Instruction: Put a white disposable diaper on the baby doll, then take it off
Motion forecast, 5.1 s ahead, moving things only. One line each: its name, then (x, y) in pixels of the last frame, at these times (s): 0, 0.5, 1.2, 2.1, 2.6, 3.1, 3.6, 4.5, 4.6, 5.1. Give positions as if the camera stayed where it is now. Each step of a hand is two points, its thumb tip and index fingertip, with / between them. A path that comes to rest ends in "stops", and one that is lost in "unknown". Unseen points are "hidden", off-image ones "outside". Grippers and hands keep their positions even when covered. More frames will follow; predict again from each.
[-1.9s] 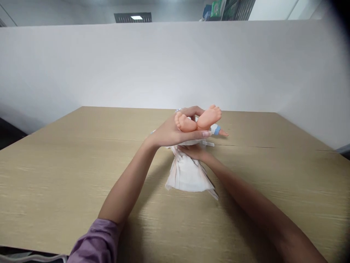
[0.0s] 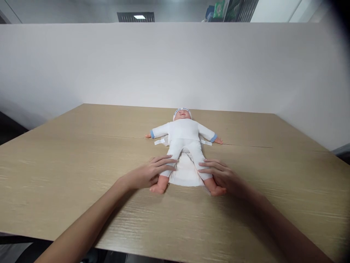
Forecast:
baby doll in white outfit: (184, 137) (185, 148) stops
white disposable diaper: (185, 167) (186, 169) (187, 146) (184, 156) (187, 160) (188, 161) (186, 161) (182, 164) stops
left hand: (161, 174)/(177, 171) (178, 188)/(180, 169) (179, 132)/(180, 134) unknown
right hand: (212, 177)/(200, 173) (197, 188)/(194, 169) (199, 137)/(196, 140) (200, 143)/(199, 144) (214, 160)/(217, 161) (214, 157)/(218, 164) (194, 149)/(196, 149) (172, 148)/(176, 146) (170, 148)/(177, 145) (172, 147)/(180, 147)

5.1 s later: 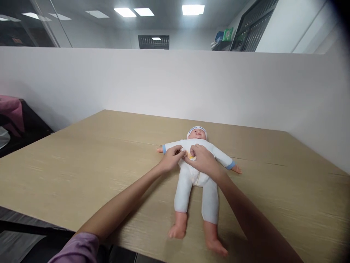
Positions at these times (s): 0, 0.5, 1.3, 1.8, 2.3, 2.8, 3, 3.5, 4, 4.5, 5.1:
white disposable diaper: (196, 174) (200, 172) (200, 176) (206, 179) (202, 169) (200, 169) (201, 170) (201, 171) (201, 171) (201, 172) (204, 174)
left hand: (185, 151)/(179, 156) (189, 148)/(187, 152) (190, 161)/(189, 154) (197, 188)/(190, 184) (194, 182)/(192, 182) (195, 181)/(192, 181) (195, 181)/(192, 181) (194, 180)/(186, 171) (195, 176)/(193, 177) unknown
right hand: (186, 156)/(194, 156) (190, 151)/(195, 158) (198, 157)/(201, 158) (209, 190)/(209, 188) (204, 190)/(203, 186) (201, 191)/(202, 185) (202, 189)/(204, 182) (208, 183)/(212, 180) (207, 182)/(206, 182) (208, 180)/(209, 182) (216, 176)/(217, 178)

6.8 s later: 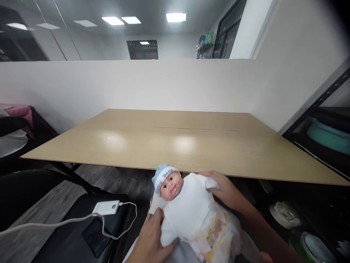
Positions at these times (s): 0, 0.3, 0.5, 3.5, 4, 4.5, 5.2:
baby doll in white outfit: (194, 213) (187, 223) (187, 221) (177, 221) stops
white disposable diaper: (216, 235) (216, 235) (216, 235) (198, 196) (199, 198) (199, 198) (197, 194)
left hand: (165, 243)/(166, 224) (163, 248)/(161, 230) (171, 240)/(166, 227) (221, 262)/(219, 237) (218, 261)/(216, 237) (219, 262)/(218, 237) outside/(217, 239)
right hand: (210, 186)/(200, 176) (199, 202)/(192, 190) (203, 206)/(200, 202) (204, 185)/(204, 188) (205, 183)/(203, 185) (213, 185)/(212, 187) (199, 200)/(210, 185)

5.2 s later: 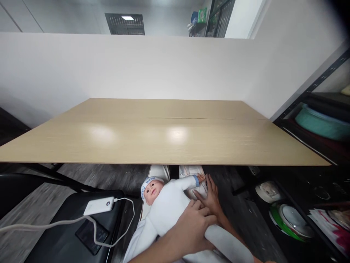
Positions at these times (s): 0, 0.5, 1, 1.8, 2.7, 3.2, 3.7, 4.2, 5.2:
baby doll in white outfit: (175, 213) (173, 214) (181, 227) (191, 171) (183, 131) (181, 115) stops
white disposable diaper: (194, 184) (192, 173) stops
right hand: (196, 189)/(206, 174) (181, 188)/(175, 183) (188, 191)/(177, 179) (211, 155)/(210, 149) (197, 127)/(198, 125) (196, 116)/(198, 111) (197, 115)/(198, 111) (199, 115)/(199, 110) (205, 139)/(209, 132)

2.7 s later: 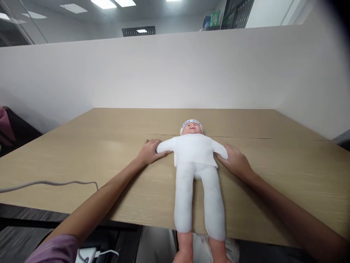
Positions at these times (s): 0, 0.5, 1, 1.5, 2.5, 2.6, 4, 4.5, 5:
baby doll in white outfit: (196, 159) (193, 133) stops
white disposable diaper: (203, 248) (203, 248) (203, 248) (203, 248) (203, 248) (203, 248) outside (198, 227) (197, 221)
left hand: (169, 153)/(163, 146) (167, 132)/(163, 126) (165, 132)/(162, 127) (162, 127)/(162, 127) (160, 164)/(160, 158) (163, 215)/(164, 205) outside unknown
right hand: (218, 153)/(219, 150) (213, 134)/(216, 127) (216, 132)/(217, 126) (218, 133)/(218, 124) (234, 180)/(240, 168) (245, 218)/(250, 205) outside (209, 235)/(205, 209) (200, 215)/(191, 190)

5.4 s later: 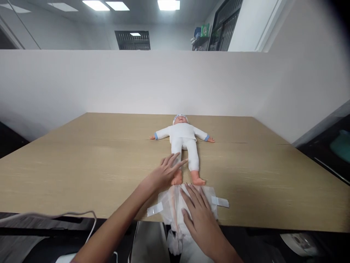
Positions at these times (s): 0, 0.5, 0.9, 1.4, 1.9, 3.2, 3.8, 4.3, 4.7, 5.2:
baby doll in white outfit: (183, 138) (183, 138) (182, 130) (180, 127) (180, 129) (179, 134) (180, 129) stops
white disposable diaper: (183, 216) (183, 217) (187, 202) (182, 164) hidden (181, 158) (182, 152) (180, 138) (181, 148) (181, 152)
left hand: (171, 176)/(186, 161) (188, 178)/(195, 178) (196, 145)/(198, 138) (189, 127)/(191, 121) (192, 139)/(192, 132) (166, 163)/(175, 160) (171, 155)/(174, 154) (175, 127)/(175, 129) (176, 136)/(177, 139) (174, 131)/(175, 132)
right hand: (187, 209)/(179, 190) (186, 208)/(180, 188) (183, 184)/(177, 171) (175, 143)/(174, 138) unknown

